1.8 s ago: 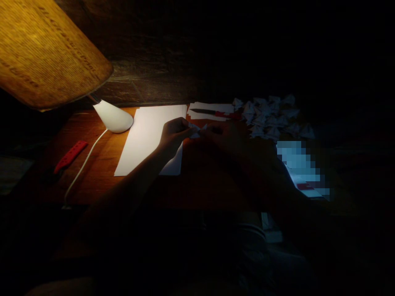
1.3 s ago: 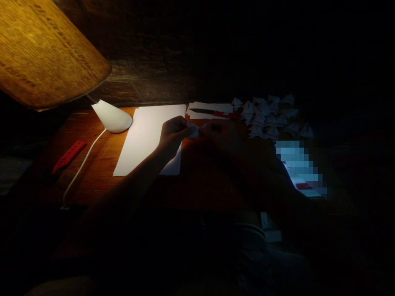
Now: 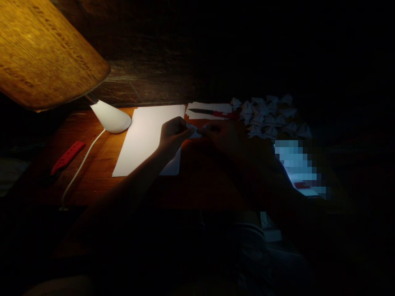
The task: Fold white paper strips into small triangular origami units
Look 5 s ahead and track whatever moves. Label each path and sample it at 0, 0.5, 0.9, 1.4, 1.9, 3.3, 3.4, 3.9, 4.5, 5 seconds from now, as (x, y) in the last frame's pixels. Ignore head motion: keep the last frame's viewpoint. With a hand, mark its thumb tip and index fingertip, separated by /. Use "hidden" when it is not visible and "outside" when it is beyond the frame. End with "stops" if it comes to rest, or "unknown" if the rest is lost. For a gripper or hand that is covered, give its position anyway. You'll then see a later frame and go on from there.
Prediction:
left hand: (195, 130)/(185, 130) (193, 127)/(183, 129) (197, 128)/(185, 128) (200, 135)/(194, 133) (199, 134)/(192, 135) (199, 133)/(193, 132) (198, 132)/(190, 133) (198, 132)/(192, 131) (198, 134)/(192, 131) (200, 135)/(195, 137)

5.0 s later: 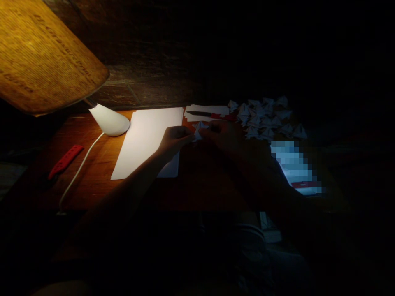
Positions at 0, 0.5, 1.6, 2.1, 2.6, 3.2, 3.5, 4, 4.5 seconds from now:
small folded white paper piece: (198, 132) (198, 132) (201, 144) (202, 140) stops
left hand: (198, 137)/(193, 139) (198, 136)/(191, 140) (195, 145)/(202, 147) (195, 149)/(200, 152) (200, 149)/(203, 148) (199, 150)/(201, 148) (198, 151)/(202, 148) (200, 153)/(201, 147) (199, 147)/(199, 147)
right hand: (198, 130)/(203, 132) (197, 131)/(202, 133) (207, 140)/(201, 139) (213, 146)/(205, 148) (208, 146)/(205, 145) (205, 145)/(205, 143) (202, 145)/(206, 143) (203, 145)/(207, 142) (206, 144)/(205, 144)

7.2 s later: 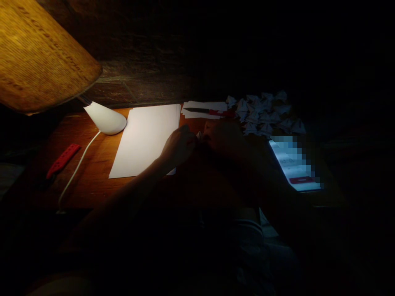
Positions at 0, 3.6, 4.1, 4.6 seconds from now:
left hand: (191, 143)/(193, 146) (193, 145)/(188, 144) (194, 142)/(188, 142) (195, 143)/(187, 130)

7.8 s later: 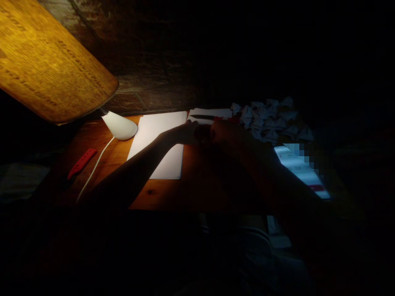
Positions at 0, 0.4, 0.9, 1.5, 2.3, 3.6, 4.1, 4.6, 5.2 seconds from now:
small folded white paper piece: hidden hidden hidden (204, 144) (204, 146) (201, 145) (201, 140) (198, 142) (199, 138)
left hand: (199, 146)/(199, 131) (202, 146)/(199, 139) (203, 147)/(202, 144) (202, 147)/(205, 147) (201, 145)/(203, 145) (200, 147)/(203, 145) (201, 141)/(199, 140) (200, 139)/(194, 142) (206, 139)/(196, 146)
right hand: (207, 144)/(209, 142) (212, 147)/(205, 140) (211, 147)/(204, 143) (210, 145)/(202, 141) (212, 147)/(206, 145) (210, 144)/(205, 144) (207, 140)/(202, 138) (202, 138)/(204, 141) (204, 134)/(203, 137)

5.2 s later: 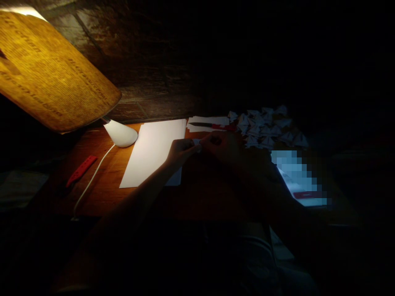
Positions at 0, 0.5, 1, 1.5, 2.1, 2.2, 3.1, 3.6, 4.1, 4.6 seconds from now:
left hand: (204, 146)/(195, 153) (203, 147)/(194, 154) (201, 148)/(198, 150) (202, 147)/(197, 150) (199, 145)/(195, 150) (198, 142)/(195, 151) (197, 142)/(197, 141) (197, 145)/(197, 148) (198, 143)/(197, 143) (192, 142)/(193, 145)
right hand: (202, 141)/(201, 144) (201, 141)/(199, 143) (202, 143)/(198, 145) (201, 143)/(198, 145) (197, 144)/(197, 148) (197, 144)/(198, 148) (196, 143)/(199, 145) (195, 146)/(199, 147) (198, 143)/(197, 144) (199, 136)/(201, 148)

